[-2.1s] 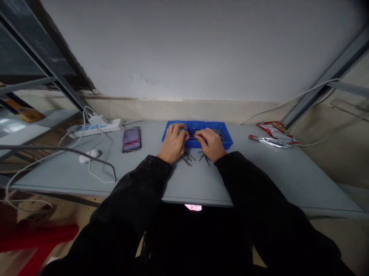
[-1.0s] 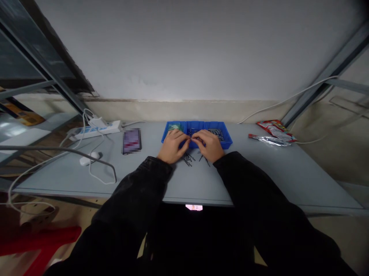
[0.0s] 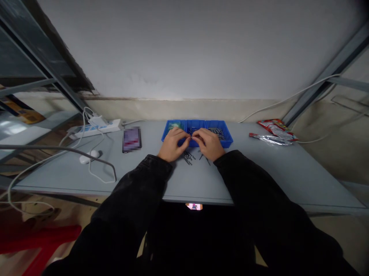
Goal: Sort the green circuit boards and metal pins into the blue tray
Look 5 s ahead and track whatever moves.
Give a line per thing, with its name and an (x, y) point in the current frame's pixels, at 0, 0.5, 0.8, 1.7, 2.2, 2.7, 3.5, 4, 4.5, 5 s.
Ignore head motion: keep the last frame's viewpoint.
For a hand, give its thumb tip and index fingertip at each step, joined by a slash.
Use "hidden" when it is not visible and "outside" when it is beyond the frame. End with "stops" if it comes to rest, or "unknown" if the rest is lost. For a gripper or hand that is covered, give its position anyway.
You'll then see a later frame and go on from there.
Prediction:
metal pin: (191, 136) (191, 137) (191, 137) (199, 132) hidden hidden hidden hidden hidden hidden
left hand: (191, 138)/(191, 140) (191, 138)/(191, 140) (191, 138)/(191, 140) (188, 135)/(188, 136) (201, 150)/(201, 148) (196, 149)/(197, 149) (199, 145)/(198, 145) (195, 137)/(194, 136) stops
right hand: (195, 137)/(192, 140) (195, 137)/(193, 140) (194, 136)/(192, 140) (200, 131)/(199, 134) (203, 128)/(202, 130) (203, 127)/(203, 129) (203, 127)/(203, 130) (201, 131)/(199, 132) (201, 132)/(196, 135) (198, 132)/(200, 140)

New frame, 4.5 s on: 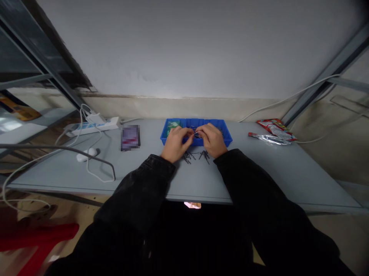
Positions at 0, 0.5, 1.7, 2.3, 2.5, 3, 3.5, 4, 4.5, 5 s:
left hand: (194, 136)/(194, 135) (195, 137)/(196, 137) (193, 135)/(193, 136) (194, 144)/(193, 143) (196, 152)/(195, 151) (196, 147)/(196, 147) (191, 135)/(191, 135) stops
right hand: (200, 131)/(195, 134) (197, 131)/(199, 139) (197, 131)/(197, 138) (205, 124)/(205, 122) (203, 125)/(204, 125) (199, 129)/(199, 133) (197, 133)/(194, 136) stops

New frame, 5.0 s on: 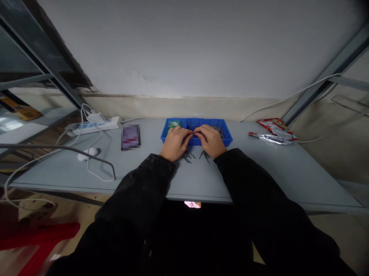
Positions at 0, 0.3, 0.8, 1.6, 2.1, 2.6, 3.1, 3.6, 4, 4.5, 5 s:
metal pin: (194, 133) (193, 133) (193, 133) (195, 134) (197, 132) (195, 133) (202, 126) hidden hidden hidden hidden
bunch of dark metal pins: (189, 156) (189, 156) (189, 156) (189, 156) (189, 156) (189, 156) (189, 156) (189, 154) (198, 154) stops
left hand: (194, 136)/(194, 136) (193, 136)/(194, 135) (193, 136)/(193, 136) (193, 135)/(193, 135) (192, 134)/(192, 135) (192, 134)/(191, 135) (187, 140)/(188, 140) (186, 158)/(188, 157) (196, 156)/(195, 157) (196, 157)/(197, 157) (193, 154)/(194, 155)
right hand: (198, 133)/(194, 135) (197, 133)/(193, 135) (197, 133)/(193, 135) (197, 131)/(198, 136) (199, 131)/(198, 134) (197, 131)/(197, 135) (203, 126)/(201, 127) stops

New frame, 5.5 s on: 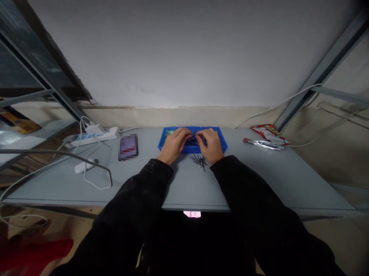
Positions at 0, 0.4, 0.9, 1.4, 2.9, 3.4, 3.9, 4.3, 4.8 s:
left hand: (190, 138)/(193, 136) (191, 142)/(192, 140) (191, 142)/(191, 141) (191, 142)/(191, 141) (189, 140)/(188, 142) (188, 142)/(189, 142) (191, 157)/(192, 157) (191, 155)/(191, 155) (186, 143)/(188, 143)
right hand: (197, 136)/(195, 137) (192, 143)/(190, 141) (192, 142)/(191, 145) (192, 142)/(192, 145) (196, 138)/(195, 141) (201, 134)/(199, 137) (201, 136)/(198, 134) (200, 135)/(198, 135) (194, 140)/(195, 145)

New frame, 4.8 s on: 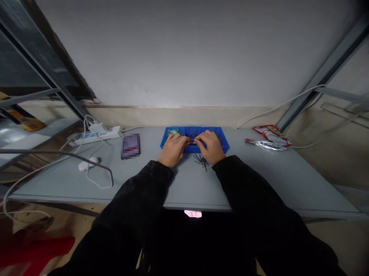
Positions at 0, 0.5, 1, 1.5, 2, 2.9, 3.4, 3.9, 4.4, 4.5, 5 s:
metal pin: (193, 141) (191, 142) (191, 143) (192, 142) (192, 142) (192, 141) (192, 142) (193, 141) (202, 133) hidden hidden
left hand: (188, 143)/(190, 143) (191, 144)/(191, 144) (191, 145)/(191, 146) (192, 146)/(192, 146) (191, 144)/(191, 145) (190, 143)/(190, 144) (191, 143)/(191, 143) (191, 143)/(191, 143) (189, 144)/(190, 143) (193, 150)/(193, 149) (195, 155)/(195, 155)
right hand: (195, 140)/(196, 144) (195, 142)/(193, 144) (194, 142)/(193, 145) (194, 141)/(196, 147) (195, 140)/(194, 144) (195, 141)/(193, 142) (195, 141)/(193, 142) (195, 140)/(195, 144) (202, 133)/(202, 134) (202, 133)/(202, 130) (199, 136)/(199, 135)

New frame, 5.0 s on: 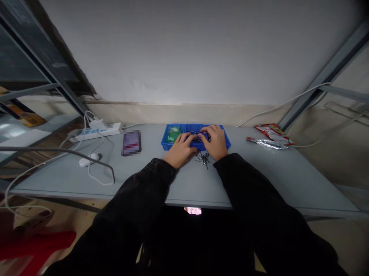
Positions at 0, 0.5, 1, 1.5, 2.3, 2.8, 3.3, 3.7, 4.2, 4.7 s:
left hand: (196, 153)/(197, 153) (193, 142)/(194, 141) (193, 141)/(193, 142) (193, 142)/(193, 141) (195, 147)/(195, 146) (198, 156)/(197, 155) (197, 153)/(197, 152) (196, 147)/(197, 145) (190, 139)/(191, 139) (192, 140)/(191, 139)
right hand: (201, 134)/(200, 133) (199, 135)/(200, 140) (196, 139)/(193, 141) (196, 137)/(196, 142) (204, 132)/(203, 126) (204, 134)/(201, 130) (203, 134)/(200, 131) (200, 133)/(202, 140) (196, 139)/(196, 142) (196, 138)/(194, 140)

